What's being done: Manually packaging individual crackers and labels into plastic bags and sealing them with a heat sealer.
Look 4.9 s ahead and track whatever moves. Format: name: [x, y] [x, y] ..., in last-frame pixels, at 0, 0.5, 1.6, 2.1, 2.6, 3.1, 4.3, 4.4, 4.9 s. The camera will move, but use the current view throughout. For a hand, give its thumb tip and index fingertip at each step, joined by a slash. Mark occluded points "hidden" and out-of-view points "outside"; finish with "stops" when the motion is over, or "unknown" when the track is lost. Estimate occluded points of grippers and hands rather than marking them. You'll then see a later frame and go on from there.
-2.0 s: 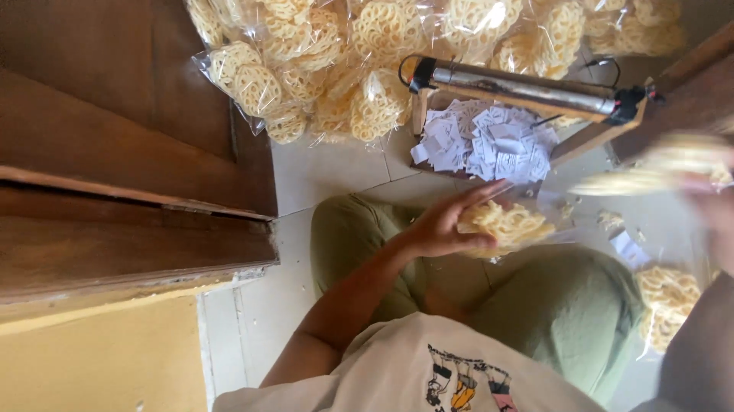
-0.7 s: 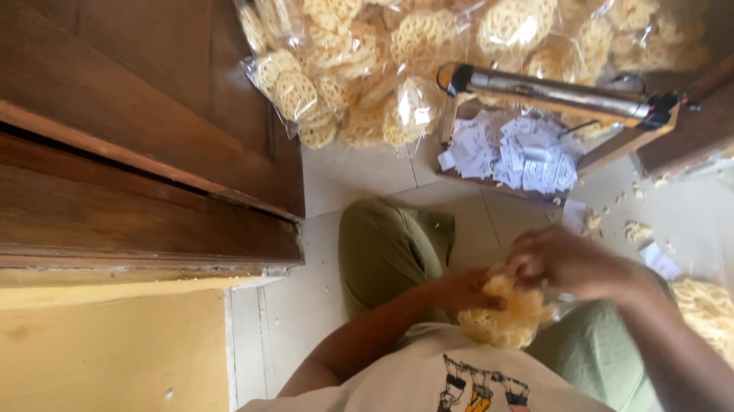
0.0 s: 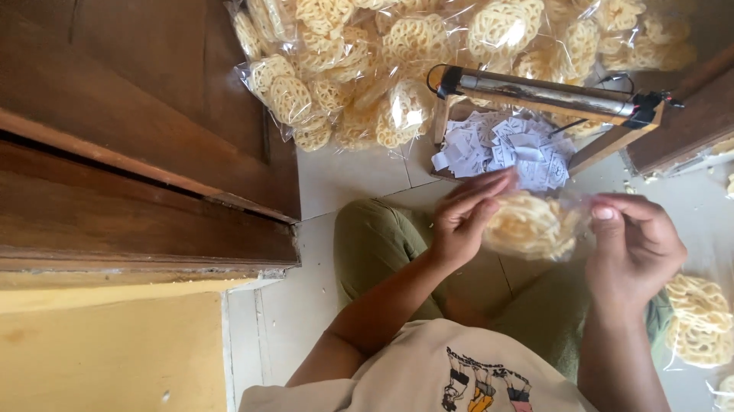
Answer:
clear bag of crackers: [528, 225] [511, 234] [513, 189] [524, 178] [523, 176] [532, 192] hidden hidden hidden
clear bag of crackers: [700, 319] [700, 319] [700, 319] [700, 319] [700, 319] [700, 319] [700, 319] [700, 319] outside
left hand: [497, 202]/[504, 180] [483, 186]/[475, 175] [484, 134]/[483, 133] [492, 122]/[491, 122] [493, 120]/[491, 122] [524, 179]/[527, 179] [333, 184]/[322, 162] [334, 182]/[324, 162] [401, 193]/[394, 171]
right hand: [595, 206]/[608, 204] [608, 206]/[633, 203] [593, 152]/[589, 153] [604, 139]/[603, 143] [603, 142]/[601, 144] [537, 185]/[550, 183] [684, 241]/[710, 213] [672, 296]/[713, 273] [719, 320]/outside

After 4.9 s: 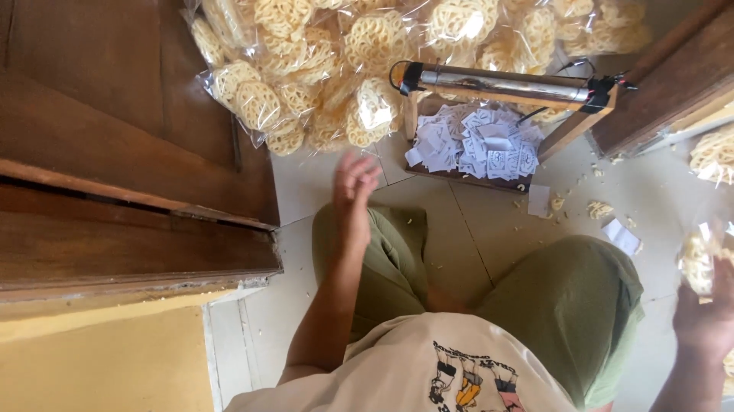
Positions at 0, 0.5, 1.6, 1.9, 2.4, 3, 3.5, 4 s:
clear bag of crackers: [702, 261] [492, 206] [490, 215] [492, 209] [496, 205] [501, 153] [503, 148] [500, 148]
left hand: [373, 181]/[365, 159] [471, 234]/[484, 195] [455, 181]/[453, 184] [461, 193]/[470, 175] [466, 172]/[464, 167] [464, 107]/[463, 108] [466, 100]/[463, 102] [462, 100]/[462, 103]
right hand: [688, 277]/[711, 257] [531, 241]/[557, 186] [578, 189]/[600, 192] [561, 198]/[562, 178] [569, 178]/[571, 177] [574, 115]/[572, 122] [576, 110]/[573, 114] [572, 111]/[569, 121]

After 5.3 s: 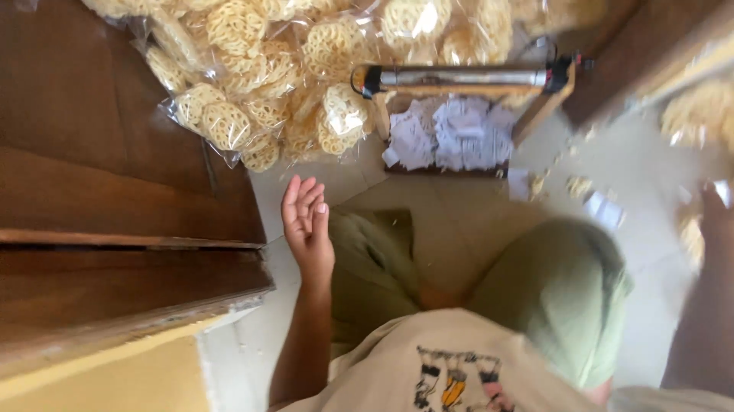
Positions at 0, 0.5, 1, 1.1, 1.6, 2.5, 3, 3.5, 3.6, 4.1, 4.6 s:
clear bag of crackers: hidden hidden hidden [512, 234] [458, 242] [465, 198] [459, 183] [467, 158] [469, 156] [466, 151] [461, 164]
left hand: [322, 208]/[296, 182] [358, 195]/[331, 168] [493, 264]/[471, 192] [510, 272]/[490, 205] [430, 228]/[435, 193] [436, 189]/[437, 174] [424, 143]/[424, 139] [425, 116]/[425, 118] [425, 114]/[425, 116] [421, 109]/[421, 110] [449, 151]/[444, 145]

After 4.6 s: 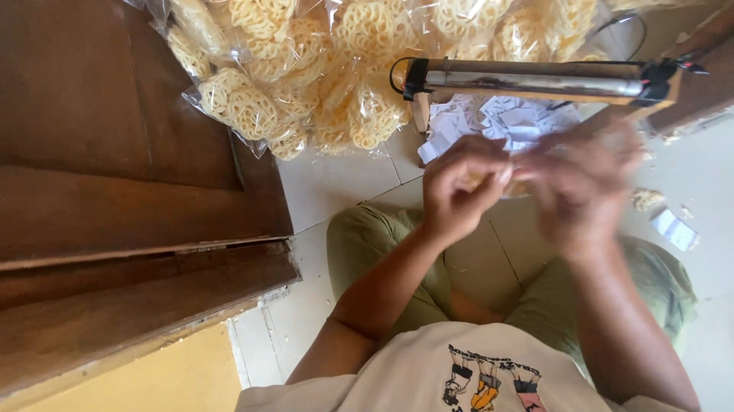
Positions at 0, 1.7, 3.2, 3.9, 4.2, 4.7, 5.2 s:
clear bag of crackers: hidden hidden [510, 257] [511, 218] [520, 181] [524, 155] [521, 155]
left hand: [496, 169]/[491, 163] [508, 289]/[507, 232] [465, 223]/[457, 216] [468, 166]/[469, 160] [474, 125]/[473, 126] [476, 100]/[474, 106] [472, 97]/[472, 103]

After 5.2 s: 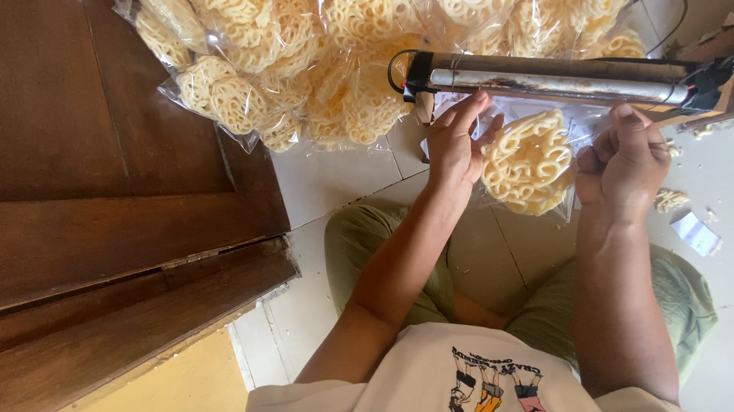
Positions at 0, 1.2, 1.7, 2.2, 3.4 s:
clear bag of crackers: hidden hidden outside hidden [484, 286]
left hand: [476, 97]/[477, 103] [333, 230]/[298, 189] [351, 220]/[324, 184] [407, 231]/[391, 189] [448, 266]/[475, 263]

